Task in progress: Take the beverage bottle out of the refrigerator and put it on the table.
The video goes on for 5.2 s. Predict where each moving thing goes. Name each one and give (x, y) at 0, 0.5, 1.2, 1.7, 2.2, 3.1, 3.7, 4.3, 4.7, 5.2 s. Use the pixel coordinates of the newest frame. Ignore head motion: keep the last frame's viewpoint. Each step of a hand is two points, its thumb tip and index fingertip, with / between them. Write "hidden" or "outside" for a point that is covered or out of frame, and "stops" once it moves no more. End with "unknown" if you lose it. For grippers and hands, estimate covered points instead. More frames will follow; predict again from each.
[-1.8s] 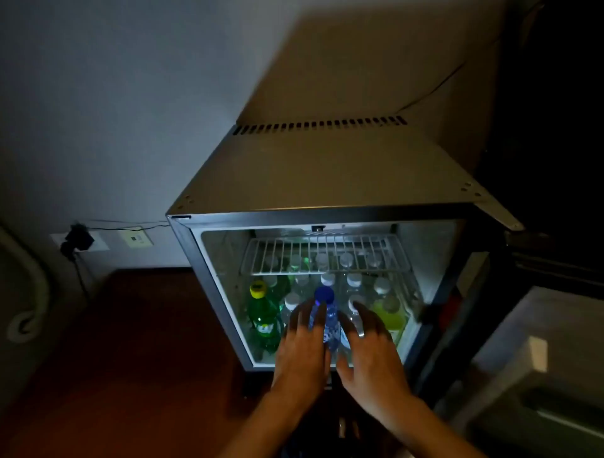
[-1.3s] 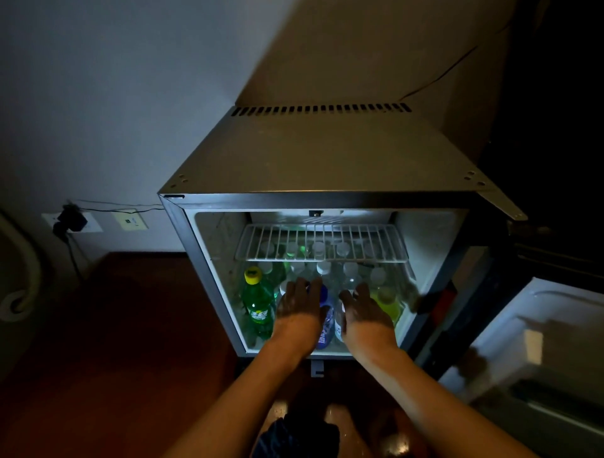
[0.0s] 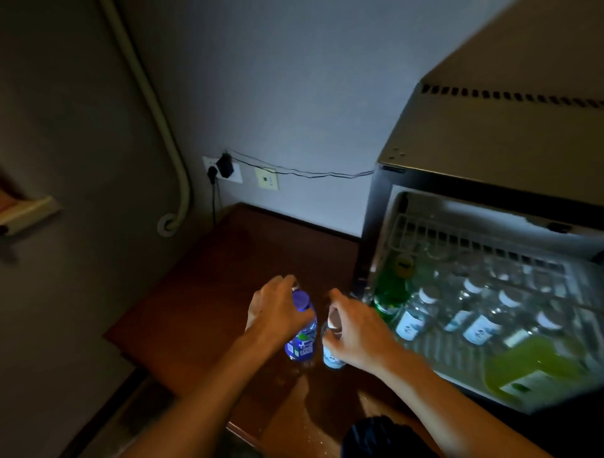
blue drink bottle with blue cap: (301, 330) (258, 280) (256, 266) (257, 270) (251, 262) stops
clear water bottle with white cap: (333, 342) (286, 293) (282, 275) stops
yellow-green juice bottle: (530, 368) (530, 368) (530, 368) (530, 368) (530, 368) (515, 376) (470, 385) (382, 353) (356, 354) (319, 343)
clear water bottle with white cap: (415, 314) (415, 314) (415, 314) (415, 314) (415, 314) (415, 314) (415, 314) (416, 309) (414, 334) (365, 359)
left hand: (313, 307)/(299, 288) (260, 264)/(252, 243) (249, 252)/(245, 222) (260, 277)/(250, 242) (306, 329)/(294, 294) (478, 391)/(481, 353) (511, 431)/(492, 375) (415, 381)/(385, 346) (384, 370)/(361, 342) (340, 362)/(316, 338)
right hand: (326, 328)/(327, 302) (278, 280)/(279, 260) (279, 280)/(278, 241) (281, 289)/(275, 259) (312, 357)/(314, 321) (517, 357)/(550, 322) (496, 359)/(508, 385) (408, 325)/(430, 298) (399, 337)/(423, 320) (356, 367)/(366, 348)

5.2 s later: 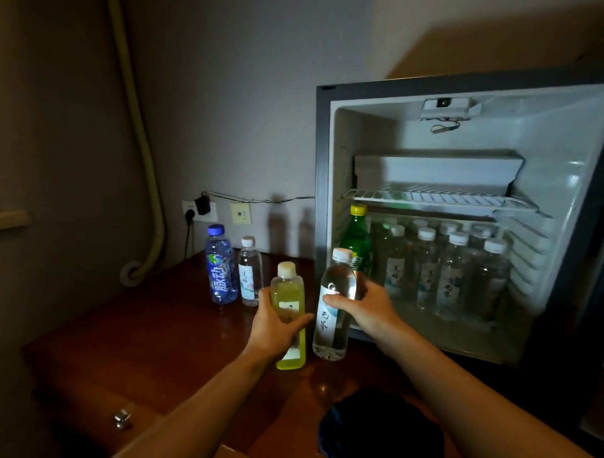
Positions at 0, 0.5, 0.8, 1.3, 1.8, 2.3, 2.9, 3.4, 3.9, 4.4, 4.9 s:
yellow-green juice bottle: (288, 316) (240, 311) (214, 293) (219, 279) stops
clear water bottle with white cap: (335, 305) (283, 302) (254, 294) (237, 298) (178, 305) (182, 280) (187, 281) stops
green Sprite bottle with yellow cap: (357, 246) (357, 246) (357, 246) (357, 246) (357, 246) (357, 246) (357, 246) (357, 246) (357, 246) (360, 257) (369, 264)
left hand: (310, 319)/(283, 296) (261, 307)/(233, 299) (227, 286)/(208, 280) (224, 284)/(205, 271) (163, 321)/(176, 301) (179, 294)/(172, 281) (181, 299)/(168, 279) (244, 305)/(228, 283) (351, 314)/(341, 292) (374, 303)/(340, 262) (391, 285)/(358, 261)
right hand: (325, 300)/(333, 282) (271, 300)/(283, 279) (242, 294)/(256, 269) (221, 296)/(235, 272) (157, 304)/(175, 283) (176, 294)/(176, 278) (181, 311)/(184, 275) (247, 315)/(257, 286) (347, 286)/(366, 253) (356, 270)/(375, 255) (397, 260)/(396, 235)

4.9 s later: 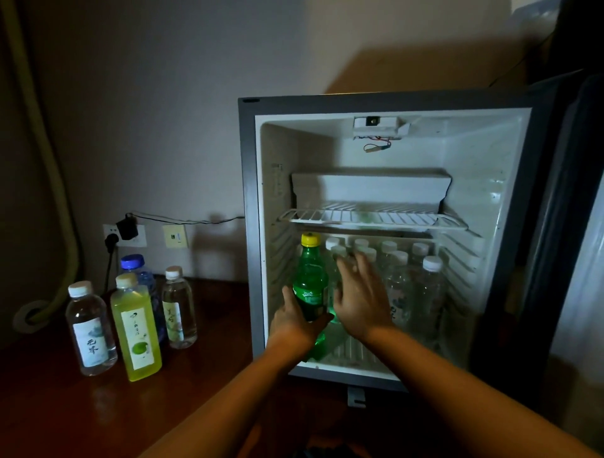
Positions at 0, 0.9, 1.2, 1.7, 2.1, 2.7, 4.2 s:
green Sprite bottle with yellow cap: (311, 291) (306, 299) (309, 302) (290, 323) (276, 340) (227, 347) (53, 351)
clear water bottle with white cap: (338, 269) (338, 312) (341, 312) (350, 335) (332, 341) (277, 345) (172, 323)
left hand: (333, 315)/(298, 288) (324, 330)/(301, 296) (340, 334)/(293, 297) (307, 345)/(301, 322) (282, 314)/(301, 331) (236, 321)/(236, 314) (61, 342)/(34, 322)
right hand: (338, 285)/(336, 258) (335, 276)/(335, 251) (330, 310)/(350, 258) (327, 311)/(334, 310) (326, 296)/(312, 312) (243, 324)/(241, 313) (106, 313)/(108, 308)

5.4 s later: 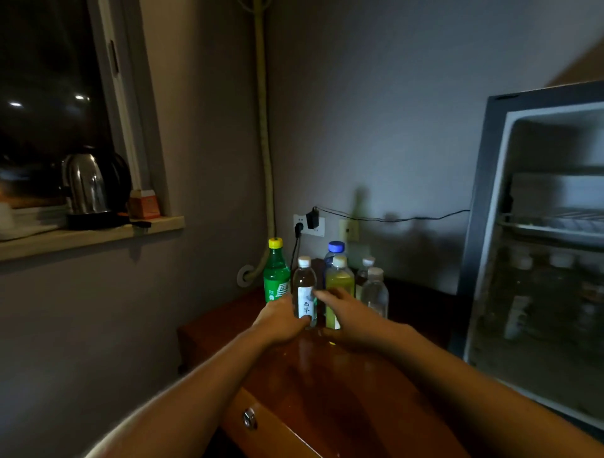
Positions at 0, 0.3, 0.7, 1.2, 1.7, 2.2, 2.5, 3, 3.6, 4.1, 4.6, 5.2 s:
clear water bottle with white cap: outside outside outside outside outside outside outside (601, 361) (505, 353) (400, 340) (348, 330) (354, 314)
clear water bottle with white cap: outside outside outside outside outside outside outside outside (550, 355) (440, 338) (396, 338) (368, 344)
left hand: (309, 316)/(296, 303) (355, 326)/(338, 292) (473, 340)/(451, 300) outside/(578, 312) outside outside outside outside/(587, 336) (537, 364)/(495, 329) (419, 344)/(396, 319) (366, 337)/(343, 316) (342, 316)/(334, 318)
right hand: (314, 330)/(311, 286) (384, 338)/(380, 289) (503, 363)/(495, 308) outside outside outside outside outside (528, 326)/(546, 310) (420, 322)/(438, 309) (382, 330)/(394, 315) (351, 339)/(358, 317)

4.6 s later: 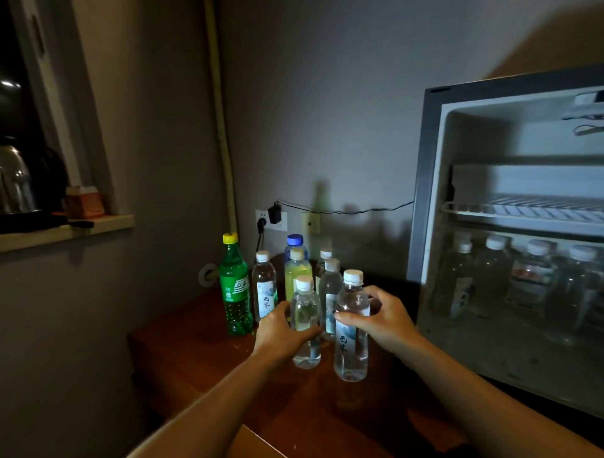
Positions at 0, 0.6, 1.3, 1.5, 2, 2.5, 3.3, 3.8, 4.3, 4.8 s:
clear water bottle with white cap: (305, 322) (312, 307) stops
clear water bottle with white cap: (351, 326) (324, 334) (261, 310) (261, 298) (265, 308) stops
clear water bottle with white cap: outside outside outside outside outside outside outside outside (560, 336) (506, 321)
left hand: (323, 327)/(301, 308) (300, 308)/(291, 310) (261, 314)/(252, 288) (257, 310)/(249, 287) (264, 322)/(250, 300) (343, 334)/(330, 298) (509, 354)/(497, 301) (534, 360)/(520, 317) (579, 372)/(544, 321) (539, 354)/(507, 316)
right hand: (336, 319)/(348, 303) (306, 330)/(314, 308) (266, 315)/(265, 299) (256, 315)/(255, 292) (269, 339)/(267, 313) (359, 348)/(361, 302) (551, 352)/(557, 303) outside (561, 283)/(584, 269) (501, 329)/(518, 307)

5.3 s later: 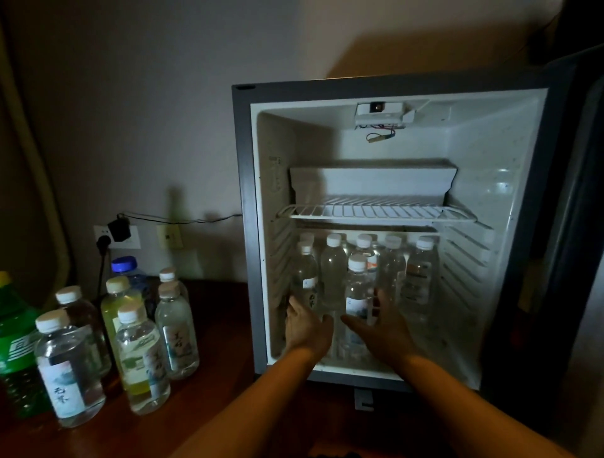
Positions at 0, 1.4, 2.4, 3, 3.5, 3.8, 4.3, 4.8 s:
clear water bottle with white cap: (357, 307) (331, 344) (180, 376) (179, 345) (130, 363) stops
clear water bottle with white cap: (305, 283) (284, 337) (117, 405) (75, 405) (54, 417) outside outside outside
left hand: (332, 314)/(292, 290) (304, 356)/(282, 329) (142, 420)/(114, 385) (100, 426)/(67, 392) (84, 432)/(46, 406) (17, 444)/outside (17, 410)/outside (53, 424)/(29, 433)
right hand: (342, 316)/(356, 301) (318, 350)/(324, 341) (160, 390)/(187, 354) (171, 361)/(197, 337) (36, 391)/(51, 382) outside outside (70, 431)/(54, 370)

